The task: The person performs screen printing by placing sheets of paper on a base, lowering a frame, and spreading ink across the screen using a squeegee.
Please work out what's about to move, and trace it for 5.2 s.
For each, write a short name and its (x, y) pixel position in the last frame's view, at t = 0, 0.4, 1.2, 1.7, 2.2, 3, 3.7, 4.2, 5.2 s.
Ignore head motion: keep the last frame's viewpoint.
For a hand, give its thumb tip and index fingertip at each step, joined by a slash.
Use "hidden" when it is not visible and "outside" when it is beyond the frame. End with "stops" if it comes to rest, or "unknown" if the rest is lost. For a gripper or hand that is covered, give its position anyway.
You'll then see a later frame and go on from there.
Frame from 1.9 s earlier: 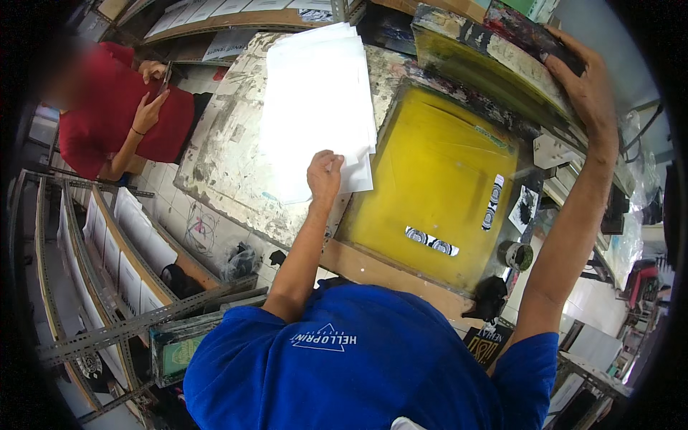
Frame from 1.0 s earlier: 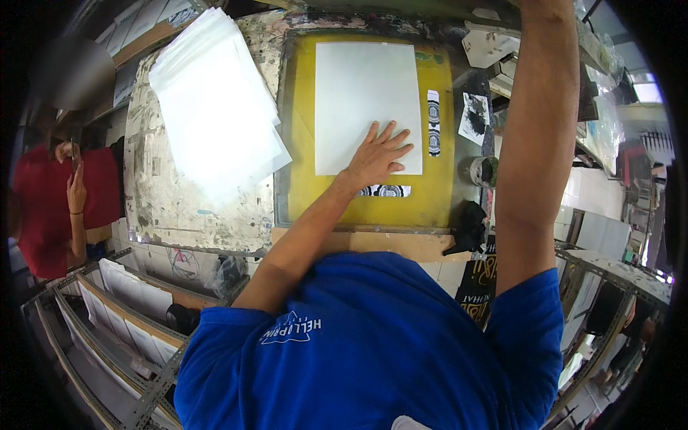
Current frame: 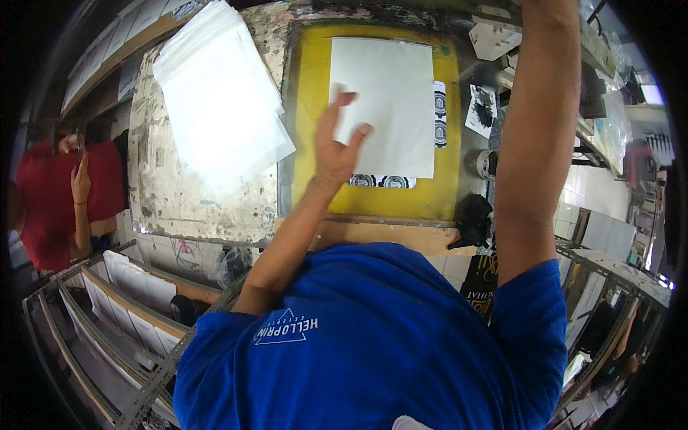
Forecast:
red screen printing frame: hidden (369, 90) (378, 94) (375, 98) (379, 105) (359, 7) (348, 38) (377, 100) (374, 99)
ink-stained red squeegee: hidden (357, 132) (390, 90) (387, 18) (402, 29) outside (371, 1) (375, 162) (385, 25)
left hand: (369, 127)/(345, 90) (313, 172)/(264, 138) (322, 202)/(294, 174) (325, 207)/(293, 175) (324, 203)/(290, 175) (241, 55)/(202, 46) (226, 117)/(212, 69) (319, 198)/(290, 164) (319, 206)/(294, 176)
right hand: outside (384, 140)/(367, 100) (387, 98)/(374, 66) (382, 22)/(371, 2) (404, 21)/(403, 0) outside (419, 34)/outside (378, 164)/(367, 132) (381, 34)/(369, 6)

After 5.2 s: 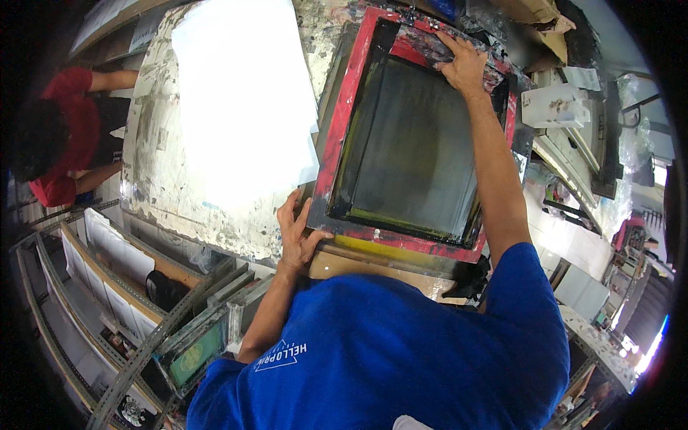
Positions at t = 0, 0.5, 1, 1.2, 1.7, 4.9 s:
red screen printing frame: (415, 138) (417, 143) (446, 163) (469, 171) (579, 121) hidden
ink-stained red squeegee: (447, 57) (465, 59) (441, 206) (502, 167) hidden hidden
white sheet: (455, 211) (455, 211) (455, 211) (455, 211) (412, 144) (169, 165)
left hand: (331, 233)/(312, 198) (332, 233)/(307, 197) (327, 222)/(286, 175) (272, 165)/(235, 120) (386, 66)/(380, 54) (432, 202)/(420, 139)
right hand: (439, 64)/(438, 31) (467, 57)/(472, 31) (462, 229)/(455, 176) (515, 201)/(540, 142) (640, 127)/(612, 36) (562, 107)/(577, 12)

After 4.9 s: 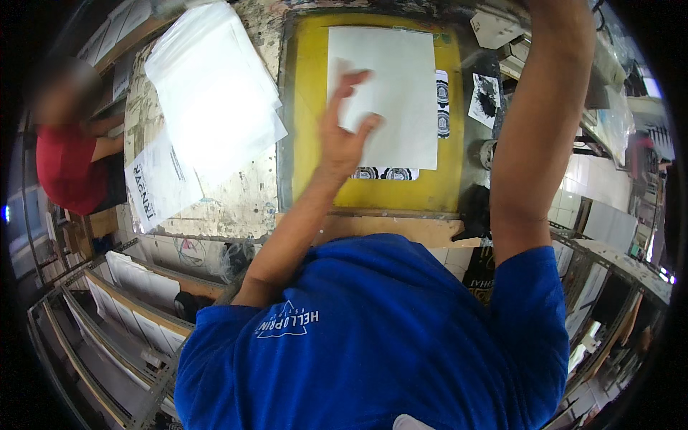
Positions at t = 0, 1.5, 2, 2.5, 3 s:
red screen printing frame: hidden (374, 89) (364, 94) (374, 87) (357, 10)
ink-stained red squeegee: hidden (385, 21) outside (396, 92) outside
left hand: (384, 123)/(352, 71) (323, 198)/(294, 169) (323, 198)/(293, 169) (317, 188)/(274, 160) (241, 66)/(201, 55)
right hand: outside (380, 30)/(366, 1) (381, 3)/outside (409, 97)/(401, 50) outside

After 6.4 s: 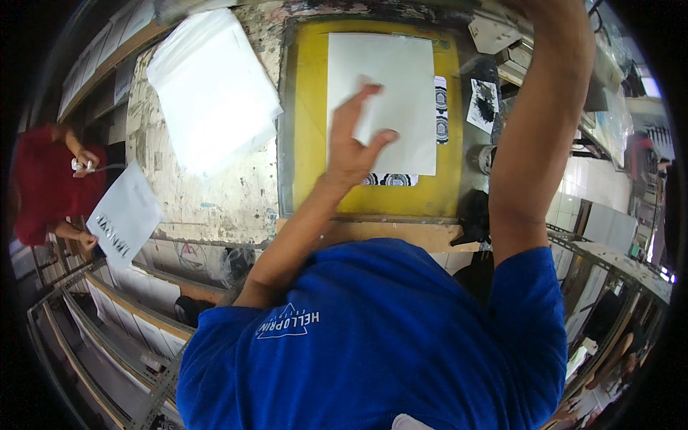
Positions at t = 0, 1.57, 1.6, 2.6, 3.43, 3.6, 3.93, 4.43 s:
red screen printing frame: hidden (371, 96) (371, 94) (367, 79) outside outside outside outside
ink-stained red squeegee: hidden (377, 19) (377, 17) (373, 110) hidden hidden hidden outside
white sheet: (382, 103) hidden hidden hidden (381, 104) (380, 98) (305, 82) (198, 167)
left hand: (394, 133)/(367, 83) (324, 205)/(294, 175) (324, 205)/(294, 174) (295, 167)/(241, 135) (331, 42)/(323, 39) (323, 33)/(320, 35) (218, 76)/(219, 77) (150, 211)/(150, 212)
right hand: outside (378, 26)/(364, 2) (378, 22)/outside (410, 127)/(372, 77) unknown

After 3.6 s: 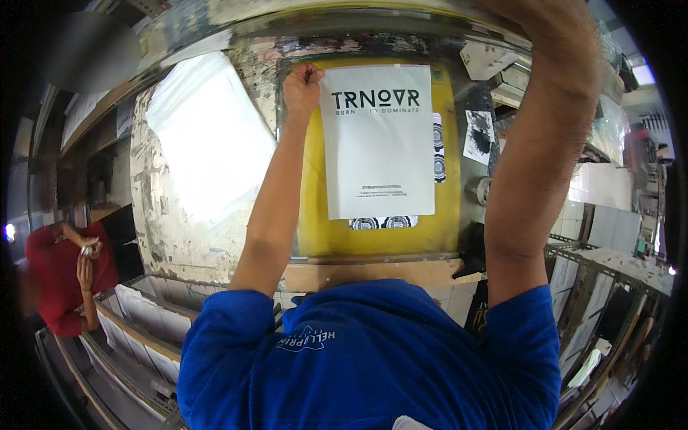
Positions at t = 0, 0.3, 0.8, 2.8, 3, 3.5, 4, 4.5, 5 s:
red screen printing frame: (376, 15) (336, 3) (329, 21) hidden (349, 137) (375, 136) (375, 131) (371, 134) (375, 140)
ink-stained red squeegee: hidden hidden outside hidden (355, 109) (385, 206) (385, 115) (373, 48) (387, 50)
white sheet: (380, 142) (303, 136) (205, 209) (145, 300) (145, 300) (145, 300) hidden hidden hidden
left hand: (321, 71)/(317, 73) (219, 120)/(220, 120) (159, 246)/(159, 247) (410, 194)/(394, 148) (307, 221)/(236, 153) (329, 239)/(297, 210) (329, 243)/(299, 215) stops

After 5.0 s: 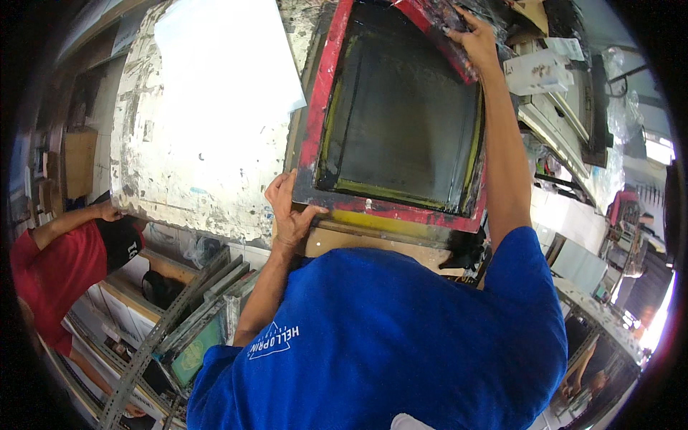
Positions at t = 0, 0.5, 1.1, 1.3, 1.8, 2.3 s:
red screen printing frame: (403, 113) (427, 115) (542, 37) (554, 34) outside outside
ink-stained red squeegee: (441, 32) (427, 158) hidden hidden hidden hidden
white sheet: (420, 128) (420, 128) (420, 128) (413, 120) (370, 94) (202, 124)
left hand: (328, 210)/(297, 172) (329, 194)/(266, 139) (362, 30)/(352, 16) (367, 40)/(361, 32) (259, 45)/(258, 46) (134, 162)/(131, 168)
right hand: (450, 34)/(452, 9) (449, 176)/(438, 124) unknown

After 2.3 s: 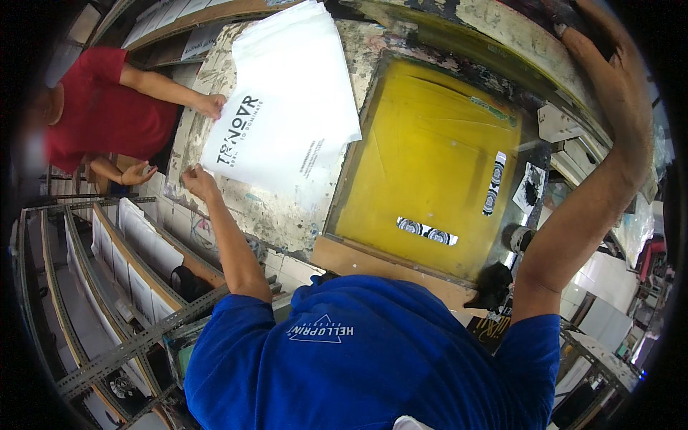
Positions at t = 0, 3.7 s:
left hand: (199, 157)/(194, 162) (402, 196)/(404, 161)

